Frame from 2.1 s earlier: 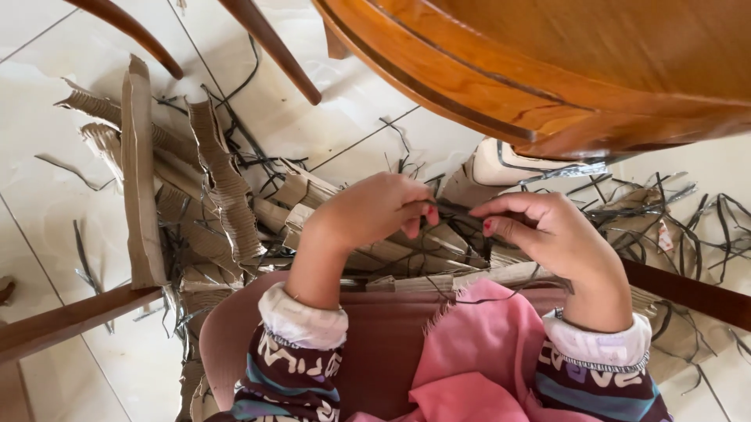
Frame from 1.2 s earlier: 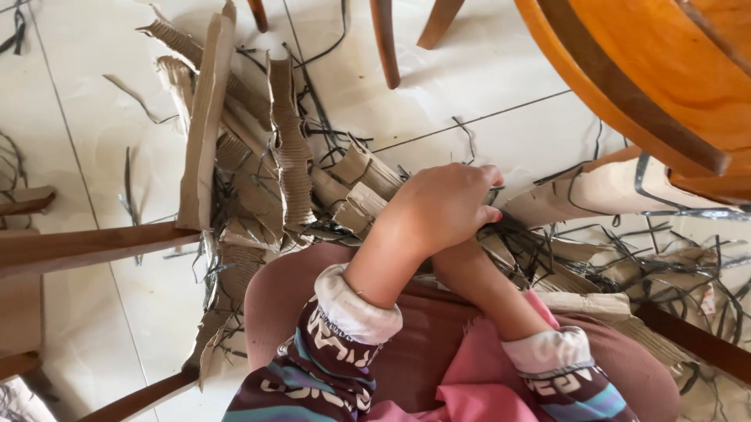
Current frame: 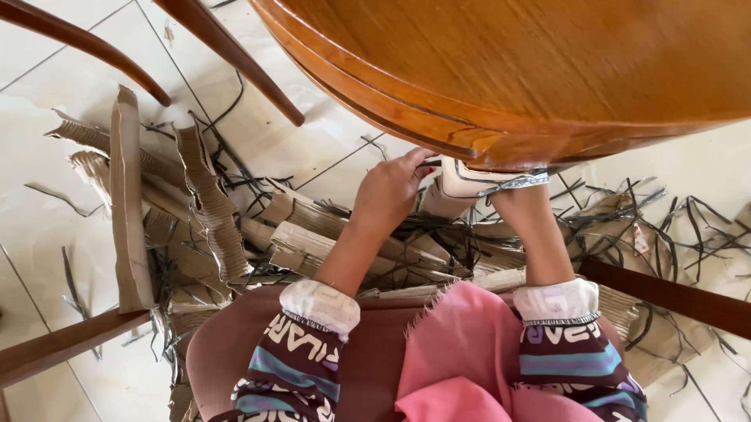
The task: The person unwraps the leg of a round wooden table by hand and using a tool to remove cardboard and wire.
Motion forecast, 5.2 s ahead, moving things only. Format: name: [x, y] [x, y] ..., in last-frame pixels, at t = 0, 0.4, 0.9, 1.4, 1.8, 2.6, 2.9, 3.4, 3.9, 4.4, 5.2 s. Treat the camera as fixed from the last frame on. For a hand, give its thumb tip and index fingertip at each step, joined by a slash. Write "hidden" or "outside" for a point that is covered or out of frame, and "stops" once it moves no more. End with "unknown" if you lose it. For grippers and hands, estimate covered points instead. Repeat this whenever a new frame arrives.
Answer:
black plastic binding string: [432, 164] [459, 192] [465, 218] [470, 219] [468, 220] [463, 216] [451, 224] [468, 214] [477, 204] [482, 211] [479, 211]
left hand: [430, 170]/[433, 156] [415, 218]/[413, 211] [459, 241]/[460, 240] [458, 226]/[468, 225] [458, 224]/[469, 231] [448, 216]/[460, 208] [422, 231]/[426, 218] [443, 228]/[453, 231] [465, 228]/[463, 230] [464, 224]/[479, 221] [472, 221]/[481, 221]
right hand: [493, 175]/[498, 175] [491, 196]/[490, 188] [465, 226]/[460, 214] [459, 241]/[476, 233] [463, 232]/[465, 224] [463, 223]/[456, 224] [467, 229]/[463, 230] [479, 210]/[479, 211] [484, 191]/[488, 194] [488, 218]/[490, 207] [483, 215]/[482, 207]

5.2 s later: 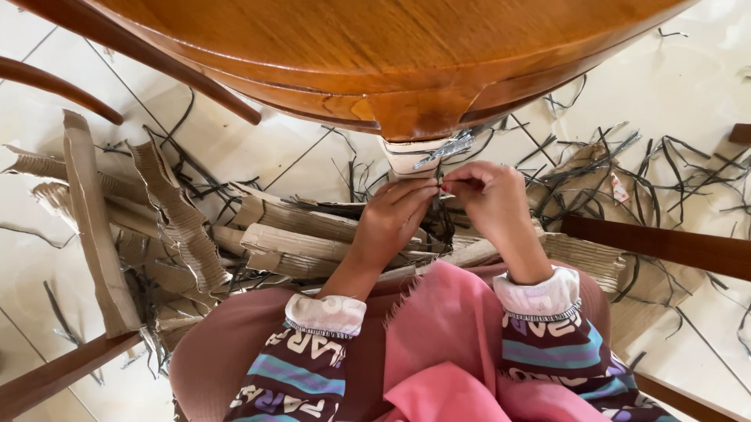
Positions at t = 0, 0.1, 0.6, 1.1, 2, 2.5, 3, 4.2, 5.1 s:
black plastic binding string: [440, 182] [438, 182] [432, 185] [429, 183] [427, 186] [430, 178] [425, 197] [432, 180] [427, 144]
left hand: [432, 193]/[440, 192] [430, 191]/[438, 185] [419, 192]/[421, 191] [424, 221]/[424, 225] [421, 192]/[406, 196] [411, 189]/[404, 191] [398, 232]/[391, 215] [410, 191]/[399, 175] [422, 200]/[383, 173]
right hand: [447, 185]/[444, 177] [446, 187]/[442, 178] [437, 187]/[431, 183] [430, 190]/[430, 184] [430, 189]/[428, 184] [439, 174]/[437, 168] [457, 205]/[451, 202] [404, 194]/[429, 180] [427, 164]/[433, 139]

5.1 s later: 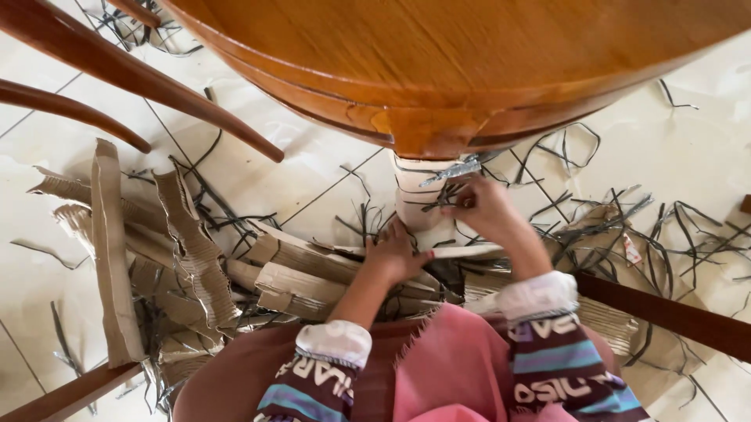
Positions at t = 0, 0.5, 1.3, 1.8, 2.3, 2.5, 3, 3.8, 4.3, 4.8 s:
black plastic binding string: [444, 197] [465, 191] [441, 208] [434, 211] [429, 217] [429, 234] [431, 228] [431, 211] stops
left hand: [436, 250]/[397, 219] [430, 236]/[407, 223] [403, 201]/[405, 192] [389, 222]/[388, 217] [408, 234]/[411, 232] [422, 241]/[414, 242] [424, 236]/[435, 232] [413, 216]/[415, 208] [412, 221]/[412, 219] [402, 216]/[391, 202]
right hand: [443, 216]/[450, 192] [497, 174]/[493, 180] [457, 191]/[457, 197] [448, 206]/[447, 204] [435, 221]/[435, 222] [437, 242]/[436, 240] [431, 251]/[431, 255] [435, 227]/[424, 227] [440, 243]/[433, 241] [438, 239]/[430, 230]

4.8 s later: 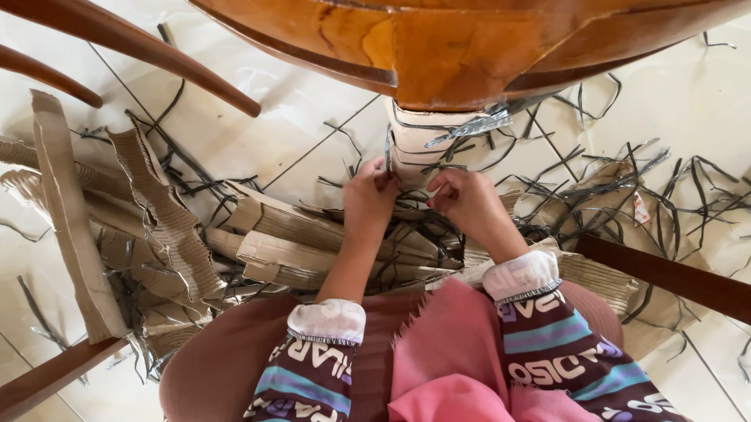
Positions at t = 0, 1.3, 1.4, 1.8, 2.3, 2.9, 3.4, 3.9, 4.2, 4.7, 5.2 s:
left hand: [397, 178]/[384, 162] [397, 191]/[395, 191] [412, 191]/[405, 189] [430, 184]/[426, 184] [429, 181]/[424, 185] [427, 233]/[412, 227] [421, 237]/[418, 218] [412, 192]/[412, 185] [418, 187]/[425, 188] [425, 184]/[428, 184] [424, 194]/[433, 179]
right hand: [436, 203]/[428, 193] [444, 189]/[438, 185] [438, 190]/[439, 193] [450, 197]/[449, 193] [435, 196]/[437, 188] [439, 186]/[440, 179] [440, 179]/[442, 179] [441, 184]/[440, 172] [451, 178]/[442, 181] [452, 180]/[441, 186] [455, 189]/[447, 192]

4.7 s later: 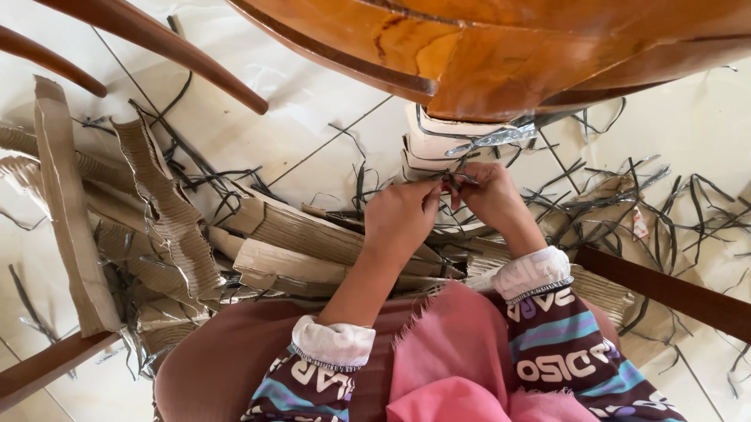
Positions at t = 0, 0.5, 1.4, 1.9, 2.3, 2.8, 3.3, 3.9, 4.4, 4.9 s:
left hand: [434, 190]/[436, 189] [431, 199]/[441, 185] [435, 193]/[436, 191] [433, 194]/[432, 194] [433, 188]/[443, 197] [423, 187]/[429, 188] [436, 187]/[439, 198] [422, 190]/[423, 205] [432, 194]/[432, 198] [437, 194]/[432, 189]
right hand: [459, 187]/[449, 192] [462, 195]/[454, 198] [447, 198]/[449, 193] [449, 190]/[446, 191] [439, 194]/[444, 188] [451, 185]/[454, 189] [446, 179]/[460, 170] [449, 170]/[453, 165] [457, 177]/[460, 177] [455, 175]/[461, 174]

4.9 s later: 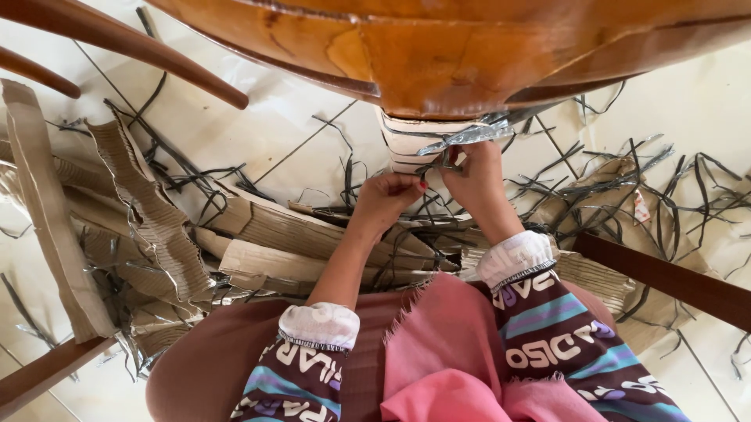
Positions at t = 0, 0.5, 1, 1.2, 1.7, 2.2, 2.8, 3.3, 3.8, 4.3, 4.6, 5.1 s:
right hand: [445, 163]/[451, 162] [451, 172]/[458, 162] [432, 204]/[430, 197] [445, 194]/[445, 186] [444, 183]/[444, 182] [434, 181]/[431, 170] [424, 184]/[432, 178] [426, 182]/[426, 178] [422, 192]/[427, 184] [433, 181]/[426, 185] [437, 183]/[425, 185] [435, 180]/[432, 182]

